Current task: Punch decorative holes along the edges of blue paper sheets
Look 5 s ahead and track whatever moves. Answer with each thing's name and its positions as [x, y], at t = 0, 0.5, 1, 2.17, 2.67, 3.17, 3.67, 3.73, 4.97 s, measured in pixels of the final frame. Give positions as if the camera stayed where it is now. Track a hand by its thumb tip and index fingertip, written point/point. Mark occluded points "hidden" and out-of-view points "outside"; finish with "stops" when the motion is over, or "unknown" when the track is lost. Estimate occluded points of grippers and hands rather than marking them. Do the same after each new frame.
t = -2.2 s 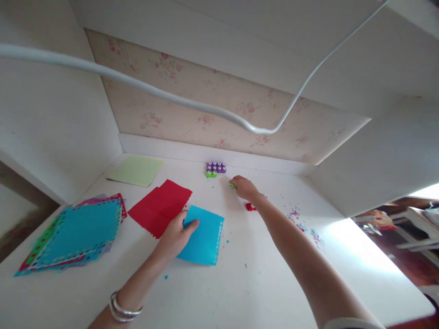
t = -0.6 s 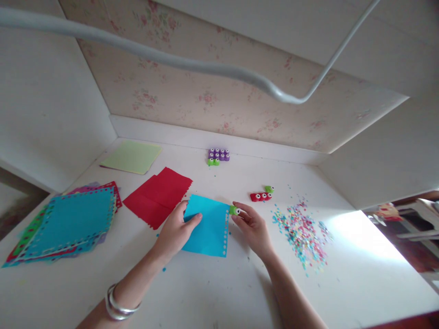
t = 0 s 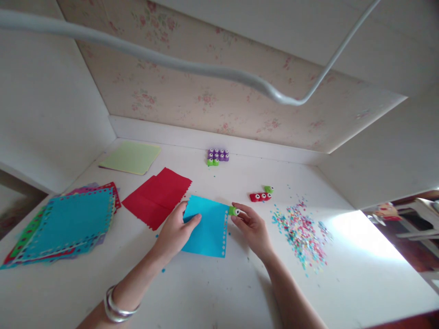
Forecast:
blue paper sheet: [206, 226] [207, 227] [206, 227] [206, 229] [209, 236] [209, 233] [207, 233] [207, 232] [198, 233]
green craft punch: [234, 211] [232, 213] [230, 217] [230, 217] [228, 220] [227, 222] [227, 222] [228, 222] hidden
left hand: [201, 211]/[198, 205] [203, 214]/[200, 208] [201, 214]/[197, 203] [201, 214]/[196, 201] [204, 223]/[200, 206] [217, 242]/[215, 222] [213, 242]/[214, 222] [213, 242]/[214, 222] [232, 222]/[238, 213]
right hand: [233, 217]/[233, 205] [232, 218]/[231, 209] [233, 221]/[227, 214] [232, 221]/[229, 213] [233, 218]/[230, 212] [227, 220]/[226, 218] [225, 220]/[227, 218] [226, 220]/[229, 219] [235, 224]/[242, 226]

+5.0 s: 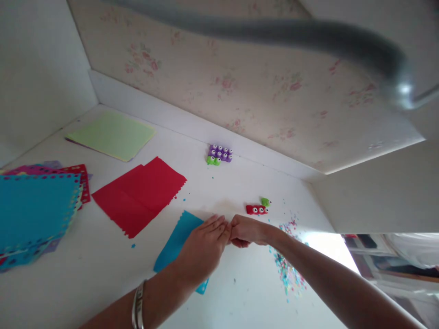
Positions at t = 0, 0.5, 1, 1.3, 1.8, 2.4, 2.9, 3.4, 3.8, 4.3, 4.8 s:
blue paper sheet: [182, 245] [182, 245] [182, 245] [192, 256] [198, 242] [199, 242] [195, 250] [190, 244] [185, 249] [201, 240] [205, 211]
green craft punch: hidden hidden [220, 247] [224, 247] [280, 240] [262, 199] stops
green craft punch: [217, 162] [217, 162] [217, 162] [217, 162] [217, 162] [217, 162] [217, 162] [220, 165] [230, 210] [239, 225] [237, 228]
left hand: [226, 238]/[233, 227] [222, 243]/[228, 230] [203, 244]/[208, 232] [198, 240]/[196, 224] [201, 246]/[209, 239] [199, 244]/[209, 241] [193, 231]/[193, 215] [188, 229]/[190, 214] [176, 263]/[166, 247] [179, 249]/[188, 219] [197, 226]/[191, 218]
right hand: [228, 239]/[236, 245] [222, 239]/[236, 247] [224, 243]/[231, 242] [224, 252]/[221, 243] [288, 252]/[278, 232] [267, 202]/[260, 197] [251, 180]/[241, 172] [224, 170]/[217, 162] [241, 215]/[233, 209] [250, 240]/[246, 225] [246, 243]/[242, 227]

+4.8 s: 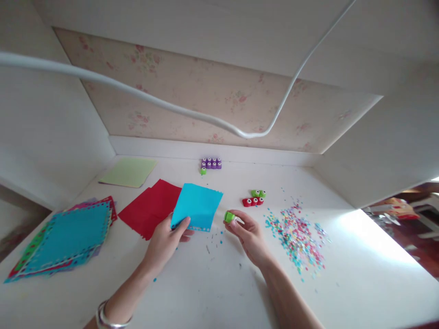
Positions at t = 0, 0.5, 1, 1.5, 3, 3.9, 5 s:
blue paper sheet: [198, 207] [193, 205] [197, 207] [196, 207] [200, 223] [203, 222] [203, 219]
green craft punch: [229, 218] [220, 225] [221, 227] [220, 227] [215, 244] [215, 246] [212, 247]
left hand: [190, 217]/[189, 216] [189, 218]/[188, 217] [191, 222]/[190, 221] [190, 220]/[189, 221] [197, 238]/[198, 230] [199, 238]/[200, 229] [207, 238]/[210, 237]
right hand: [232, 223]/[229, 213] [223, 227]/[219, 218] [222, 228]/[218, 220] [222, 229]/[217, 221] [214, 240]/[213, 237] [212, 242]/[211, 239] [214, 243]/[229, 246]

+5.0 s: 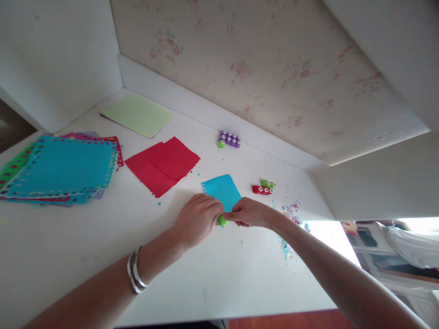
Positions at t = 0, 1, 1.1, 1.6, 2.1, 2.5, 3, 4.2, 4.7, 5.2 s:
green craft punch: [222, 220] [252, 204] [264, 186] [259, 181] [258, 183] hidden hidden [259, 181] stops
green craft punch: [221, 144] [221, 144] [221, 144] [221, 144] [221, 144] [221, 144] [221, 146] [238, 203] [232, 208] [225, 213]
left hand: [222, 212]/[224, 211] [211, 206]/[215, 202] [211, 206]/[216, 202] [211, 205]/[216, 202] [196, 184]/[206, 182] [201, 188]/[209, 187] [210, 199]/[210, 185] [203, 198]/[207, 177] [216, 194]/[208, 192] [216, 191]/[211, 180]
right hand: [226, 218]/[241, 225] [260, 210]/[253, 199] [272, 190]/[264, 183] [269, 182]/[258, 182] [273, 184]/[258, 184] [244, 163]/[237, 160] [226, 148]/[222, 142] [242, 210]/[240, 200] [235, 215]/[236, 203] [226, 220]/[227, 209]

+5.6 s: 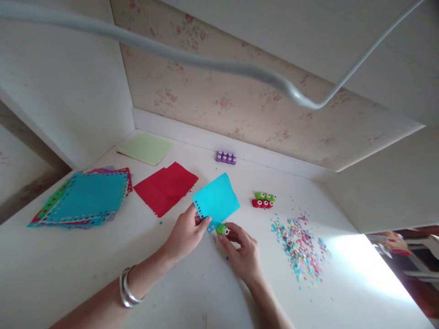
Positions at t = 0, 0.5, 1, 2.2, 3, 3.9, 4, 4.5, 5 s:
blue paper sheet: [216, 200] [217, 202] [219, 213] [215, 214] stops
green craft punch: [222, 229] [219, 232] [218, 238] [213, 237] hidden [224, 250] [225, 248] [234, 240] [259, 191]
left hand: [213, 217]/[212, 203] [214, 222]/[214, 208] [215, 228]/[215, 225] [205, 231]/[208, 225] [220, 232]/[224, 225] [206, 224]/[214, 220] [206, 224]/[213, 219] [201, 213]/[206, 206] [200, 211]/[203, 200]
right hand: [221, 238]/[224, 226] [220, 240]/[219, 230] [225, 229]/[221, 229] [217, 231]/[233, 240] [223, 235]/[223, 247] [228, 241]/[238, 259] [231, 238]/[235, 253] [238, 245]/[233, 236] [265, 191]/[258, 189]

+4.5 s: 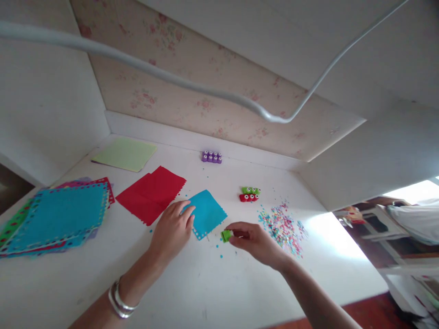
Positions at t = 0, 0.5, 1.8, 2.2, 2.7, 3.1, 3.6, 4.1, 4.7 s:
blue paper sheet: [205, 214] [205, 214] [205, 213] [202, 215] [202, 208] [201, 201] [209, 212] [207, 208] [202, 201]
green craft punch: [226, 236] [245, 187] [240, 190] stops
purple craft punch: [219, 160] [219, 160] [219, 160] [220, 163] [227, 177] [230, 214] [225, 223] [228, 220] [217, 225]
left hand: [192, 215]/[197, 207] [191, 214]/[193, 202] [189, 213]/[191, 202] [183, 213]/[191, 200] [191, 210]/[192, 207] [196, 206]/[192, 199] [203, 211]/[197, 218] [209, 220]/[208, 224] [208, 219]/[205, 225]
right hand: [230, 240]/[225, 233] [251, 186]/[244, 184] [230, 169]/[227, 163] [224, 166]/[217, 158] [226, 178]/[224, 176] [231, 219]/[230, 212] [226, 228]/[224, 218] [227, 227]/[228, 214] [216, 231]/[217, 222]

